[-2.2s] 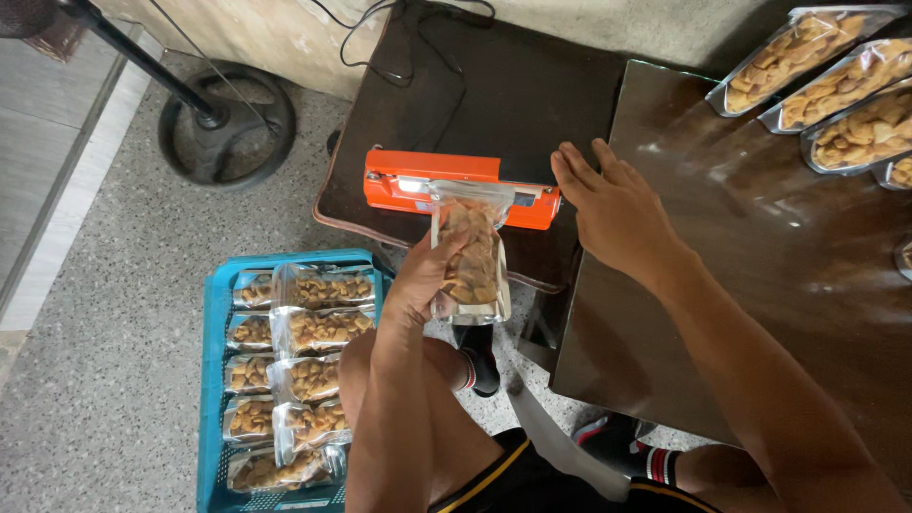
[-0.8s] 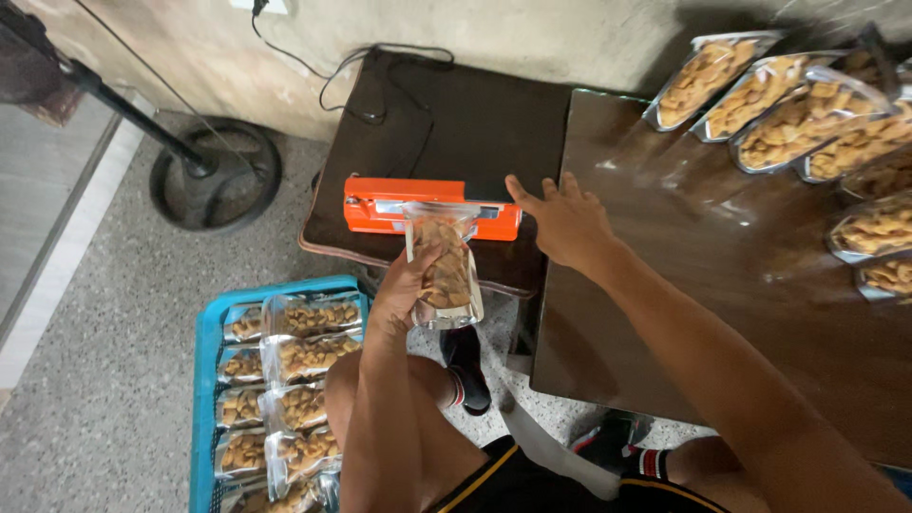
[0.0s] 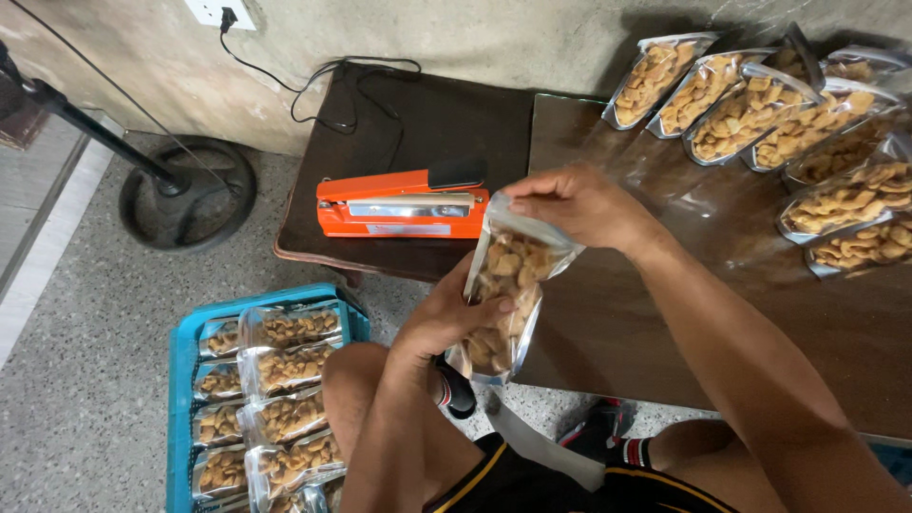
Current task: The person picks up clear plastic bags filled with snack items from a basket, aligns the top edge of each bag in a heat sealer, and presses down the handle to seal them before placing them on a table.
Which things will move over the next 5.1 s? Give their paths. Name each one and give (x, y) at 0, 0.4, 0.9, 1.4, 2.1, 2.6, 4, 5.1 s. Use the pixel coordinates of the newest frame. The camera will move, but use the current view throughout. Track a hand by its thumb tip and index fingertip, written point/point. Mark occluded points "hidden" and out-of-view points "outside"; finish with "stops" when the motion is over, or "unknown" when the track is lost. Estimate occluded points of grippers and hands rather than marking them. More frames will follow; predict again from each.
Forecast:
clear snack pouch: (507, 288) (484, 271) (482, 261) (310, 336) (326, 492) (318, 485) hidden (311, 486)
clear snack pouch: (848, 201) (848, 201) (848, 201) (848, 201) (848, 201) (848, 201) (848, 201) (524, 266)
left hand: (511, 304)/(501, 253) (487, 280)/(478, 236) (494, 276)/(475, 223) (328, 371)/(299, 348) (270, 503)/(247, 512) (308, 463)/(275, 466) (734, 191)/(747, 167) (540, 281)/(532, 244)
right hand: (513, 207)/(497, 190) (524, 208)/(506, 180) (532, 204)/(514, 184) (341, 371)/(302, 308) (344, 491)/(309, 479) (346, 486)/(315, 480) (724, 206)/(738, 190) (582, 185)/(569, 166)

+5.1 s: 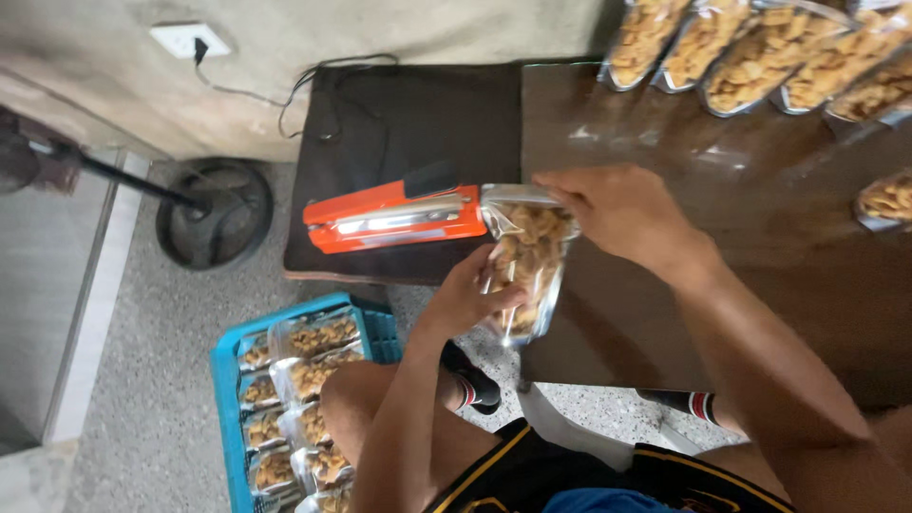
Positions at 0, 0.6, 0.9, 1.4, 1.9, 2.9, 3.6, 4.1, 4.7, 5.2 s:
orange heat sealer: (395, 217) (403, 206) (411, 205) (410, 206) (412, 207) (396, 208) (396, 208) (393, 215) (415, 203) (422, 196)
clear snack pouch: (524, 264) (411, 259) (421, 258) (418, 262) (421, 263) (442, 297) (406, 291) (419, 277) (436, 259) (439, 253)
left hand: (524, 295)/(518, 251) (397, 249)/(416, 243) (403, 247)/(423, 244) (399, 253)/(415, 246) (402, 255)/(417, 245) (420, 333)/(428, 278) (375, 327)/(370, 293) (399, 289)/(389, 284) (417, 250)/(412, 254) (418, 245)/(411, 247)
right hand: (556, 192)/(541, 171) (511, 196)/(467, 151) (525, 203)/(480, 156) (529, 206)/(485, 162) (529, 205)/(487, 163) (477, 244)/(462, 228) (448, 243)/(427, 215) (481, 185)/(456, 155) (527, 201)/(491, 155) (529, 194)/(496, 153)

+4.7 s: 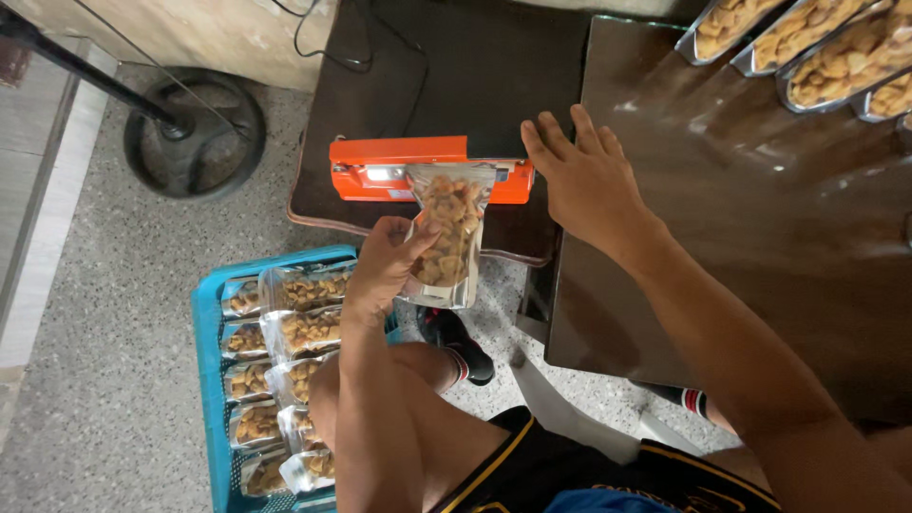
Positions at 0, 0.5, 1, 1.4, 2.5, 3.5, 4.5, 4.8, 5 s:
clear snack pouch: (447, 234) (451, 233) (450, 233) (460, 253) (264, 292) (274, 286) stops
clear snack pouch: (882, 253) (882, 253) (882, 253) (882, 253) (882, 253) (882, 253) outside (663, 230) (571, 234)
left hand: (434, 224)/(422, 226) (434, 218)/(422, 218) (439, 223)/(425, 224) (439, 277)/(422, 253) (184, 266)/(209, 253) (550, 166)/(554, 151) (776, 226)/(762, 158) (637, 246)/(633, 195) (555, 244)/(546, 211)
right hand: (561, 180)/(530, 124) (562, 173)/(530, 123) (562, 177)/(534, 125) (533, 189)/(531, 119) (260, 262)/(245, 263) (524, 241)/(509, 222) outside (723, 168)/(700, 142) (617, 155)/(614, 99)

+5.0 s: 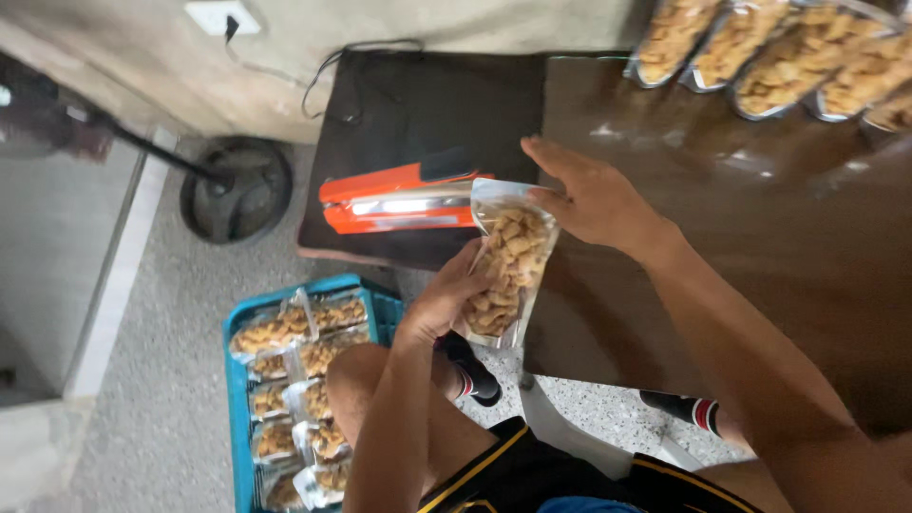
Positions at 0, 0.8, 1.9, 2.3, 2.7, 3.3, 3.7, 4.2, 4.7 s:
orange heat sealer: (403, 197) (428, 195) (432, 190) (431, 191) (423, 193) stops
clear snack pouch: (506, 264) (429, 244) (429, 240) (439, 252) (448, 265) (446, 296) (273, 307) (291, 363) (262, 337)
left hand: (500, 274)/(501, 243) (412, 241)/(433, 218) (410, 236)/(429, 213) (419, 256)/(435, 227) (416, 306)/(436, 245) (399, 345)/(415, 274) (238, 372)/(281, 327) (286, 365)/(285, 371) (224, 338)/(200, 345)
right hand: (538, 190)/(531, 141) (532, 189)/(495, 146) (543, 191)/(503, 149) (539, 185)/(496, 142) (505, 180)/(492, 135) (480, 249)/(489, 244) (308, 284)/(308, 284) (303, 358)/(304, 357) (281, 344)/(270, 318)

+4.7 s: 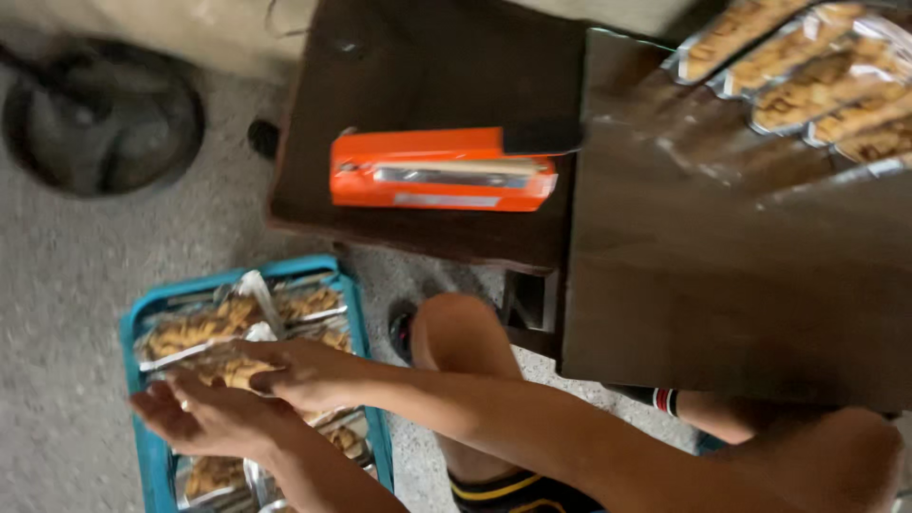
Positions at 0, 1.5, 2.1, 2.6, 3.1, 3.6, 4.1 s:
clear snack pouch: (228, 368) (258, 363) stops
clear snack pouch: (819, 88) (762, 152) (504, 260) (467, 236) stops
left hand: (178, 380)/(137, 394) (757, 183)/(732, 89) (517, 254)/(511, 230) (463, 217)/(483, 206) (457, 213)/(476, 213) stops
right hand: (270, 380)/(245, 345) (877, 108)/(863, 99) (613, 162)/(581, 101) (611, 165)/(575, 103) (616, 161)/(585, 97) (612, 177)/(577, 116) (613, 184)/(577, 119)

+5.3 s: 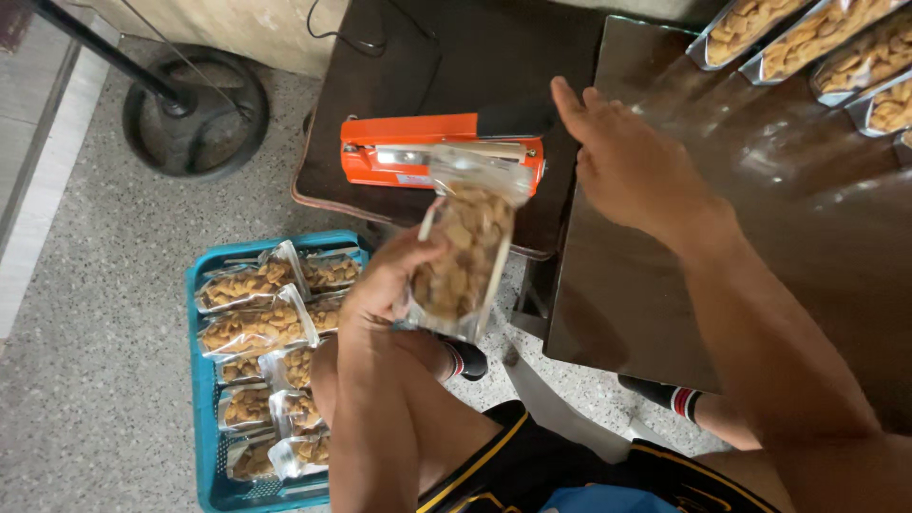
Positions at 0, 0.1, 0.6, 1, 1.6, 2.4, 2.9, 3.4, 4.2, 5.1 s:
clear snack pouch: (465, 245) (477, 257) (484, 257) (426, 282) (269, 372) (202, 362) (268, 348) stops
clear snack pouch: (817, 38) (817, 38) (817, 38) (817, 38) (817, 38) (817, 38) (817, 38) (715, 110) (571, 210) (440, 195)
left hand: (441, 245)/(466, 230) (452, 263)/(474, 234) (458, 281)/(475, 224) (311, 289)/(383, 268) (213, 379)/(211, 386) (198, 337)/(193, 329) (501, 147)/(503, 141) (589, 124)/(586, 114) (547, 222)/(553, 202) (413, 182)/(437, 183)
right hand: (587, 156)/(561, 83) (581, 156)/(560, 90) (541, 190)/(508, 162) (460, 223)/(459, 214) (299, 359)/(295, 356) (277, 366)/(251, 317) (528, 160)/(517, 139) unknown

